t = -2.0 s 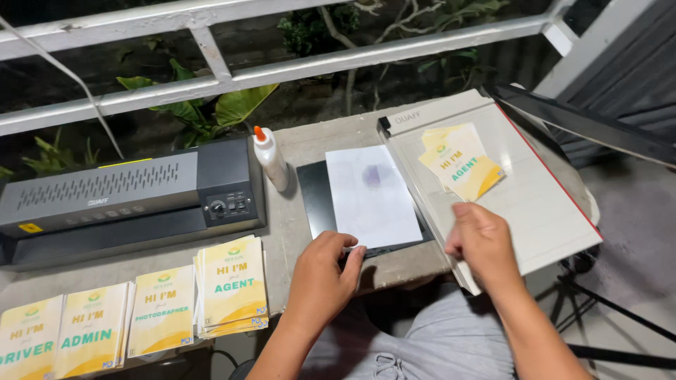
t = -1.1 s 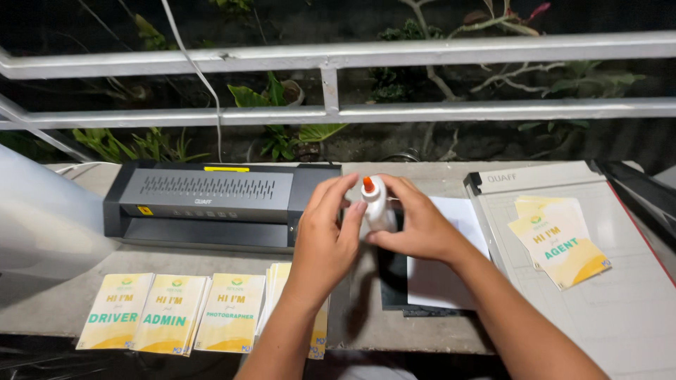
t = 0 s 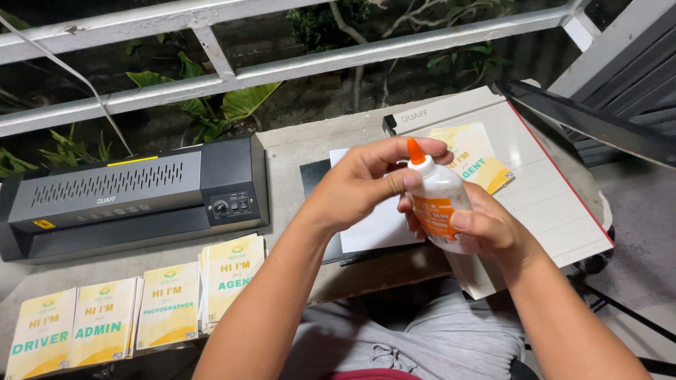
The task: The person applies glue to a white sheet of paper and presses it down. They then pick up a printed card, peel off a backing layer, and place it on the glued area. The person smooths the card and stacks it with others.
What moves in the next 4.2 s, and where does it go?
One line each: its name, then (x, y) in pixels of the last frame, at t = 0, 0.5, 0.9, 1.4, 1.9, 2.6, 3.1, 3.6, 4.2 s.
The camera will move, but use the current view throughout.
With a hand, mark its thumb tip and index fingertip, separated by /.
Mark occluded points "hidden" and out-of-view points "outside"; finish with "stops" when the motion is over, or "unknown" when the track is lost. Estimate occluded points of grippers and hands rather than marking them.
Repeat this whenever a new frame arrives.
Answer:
white glue bottle: (441, 208) (436, 174) (436, 171) (438, 170) (431, 172) (446, 160) (424, 160) (437, 155) (433, 156)
orange nozzle cap: (416, 154) (399, 142) (398, 148) (398, 149) (350, 130) hidden hidden hidden hidden
left hand: (424, 177)/(440, 146) (434, 161)/(400, 140) (418, 157)/(417, 142) (412, 164)/(423, 144) (383, 112)/(358, 146) (350, 191)/(347, 178) (350, 209)/(331, 190) (345, 157)/(332, 155) (328, 163)/(324, 161)
right hand: (455, 222)/(407, 192) (427, 195)/(425, 130) (428, 193)/(420, 137) (427, 189)/(421, 132) (423, 192)/(418, 139) (427, 186)/(435, 149) (421, 173)/(412, 142) (428, 169)/(428, 137) (427, 169)/(426, 136)

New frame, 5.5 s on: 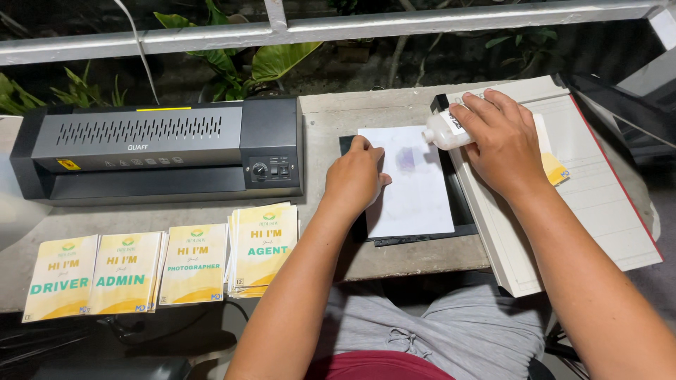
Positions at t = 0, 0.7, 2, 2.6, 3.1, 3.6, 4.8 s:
white glue bottle: (450, 129) (450, 130) (452, 131) (451, 130) (451, 133) (453, 139) (458, 167)
right hand: (471, 137)/(454, 108) (471, 140)/(455, 110) (474, 148)/(456, 112) (470, 146)/(457, 110) (472, 147)/(458, 113) (465, 157)/(458, 125) (457, 162)/(451, 148)

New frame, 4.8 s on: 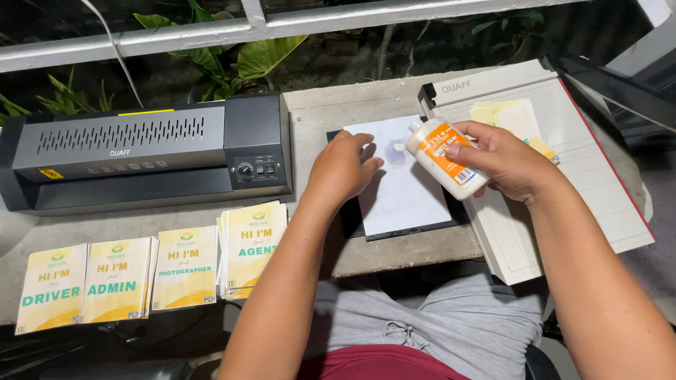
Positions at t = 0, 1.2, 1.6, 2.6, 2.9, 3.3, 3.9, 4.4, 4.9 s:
white glue bottle: (447, 157) (476, 113) (456, 130) (449, 163) (454, 175) (433, 168) (391, 161) (370, 154) (347, 141)
orange nozzle cap: hidden (367, 131) (380, 119) (400, 145) (409, 153) (391, 143) (344, 134) (327, 130) (310, 115)
left hand: (375, 161)/(368, 140) (382, 140)/(376, 131) (385, 120)/(386, 114) (422, 160)/(422, 117) (421, 170)/(444, 130) (402, 164)/(423, 103) (368, 146)/(366, 100) (345, 144)/(344, 91) (321, 119)/(321, 90)
right hand: (445, 152)/(439, 139) (461, 124)/(497, 112) (442, 147)/(476, 122) (449, 176)/(450, 145) (440, 191)/(441, 157) (425, 189)/(426, 152) (386, 180)/(380, 142) (365, 172)/(362, 141) (343, 161)/(342, 125)

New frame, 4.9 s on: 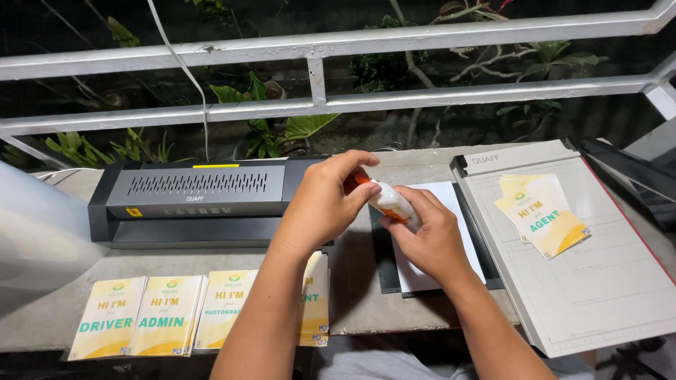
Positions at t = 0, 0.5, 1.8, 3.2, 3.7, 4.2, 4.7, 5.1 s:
white glue bottle: (393, 205) (376, 200) (345, 185) stops
orange nozzle cap: (362, 180) (351, 172) (344, 162) stops
yellow folded AGENT card: (543, 218) (543, 218) (543, 218) (550, 223) (587, 232) (549, 314) (529, 332) (515, 361)
left hand: (374, 187)/(377, 163) (367, 181)/(370, 153) (305, 163)/(304, 131) outside/(556, 314) (541, 360)/(547, 363) (532, 293)/(518, 248) (500, 306)/(505, 271) (487, 334)/(500, 298)
right hand: (387, 222)/(389, 191) (365, 213)/(372, 184) (346, 203)/(373, 164) (572, 232)/(589, 212) (606, 259)/(615, 242) (585, 313)/(586, 283) (539, 319)/(525, 287) (511, 339)/(498, 304)

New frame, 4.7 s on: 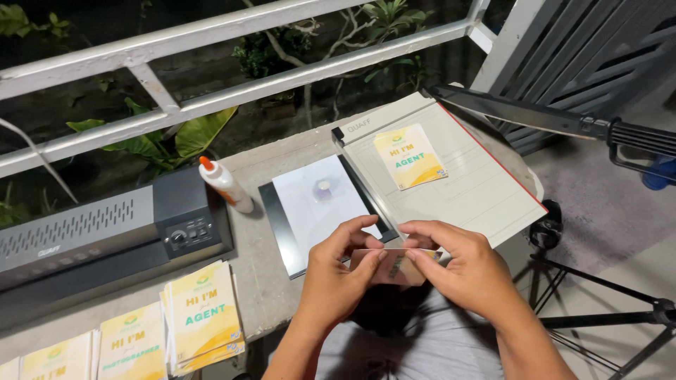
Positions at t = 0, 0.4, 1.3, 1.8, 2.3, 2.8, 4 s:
yellow folded AGENT card: (395, 267) (376, 319) outside outside outside outside outside
left hand: (381, 253)/(377, 221) (369, 283)/(370, 246) (360, 313)/(349, 272) (380, 349)/(398, 299) (374, 369)/(394, 305) (338, 365)/(345, 309) (357, 350)/(375, 307)
right hand: (417, 254)/(400, 229) (391, 279)/(370, 252) (429, 308)/(413, 274) (411, 326)/(388, 292) (418, 331)/(392, 278) (449, 309)/(435, 253) (399, 334)/(375, 296)

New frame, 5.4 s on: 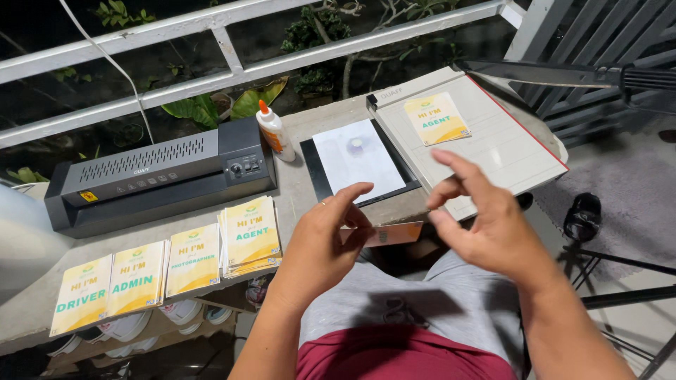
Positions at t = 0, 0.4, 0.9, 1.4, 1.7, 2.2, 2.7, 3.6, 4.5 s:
yellow folded AGENT card: (389, 234) (385, 232) (398, 242) (408, 250) (424, 241) (408, 219) (380, 186) (448, 154) (445, 163)
left hand: (364, 238)/(375, 190) (358, 235)/(370, 186) (380, 244)/(395, 198) (384, 246)/(402, 197) (369, 246)/(387, 203) (385, 201)/(384, 208) (350, 154)/(354, 174) (423, 164)/(413, 150) (435, 168)/(429, 155)
right hand: (435, 218)/(431, 154) (438, 215)/(430, 155) (412, 227)/(400, 177) (417, 232)/(404, 177) (452, 216)/(444, 157) (449, 199)/(453, 149) (471, 181)/(472, 133) (473, 162)/(485, 137) (443, 191)/(467, 148)

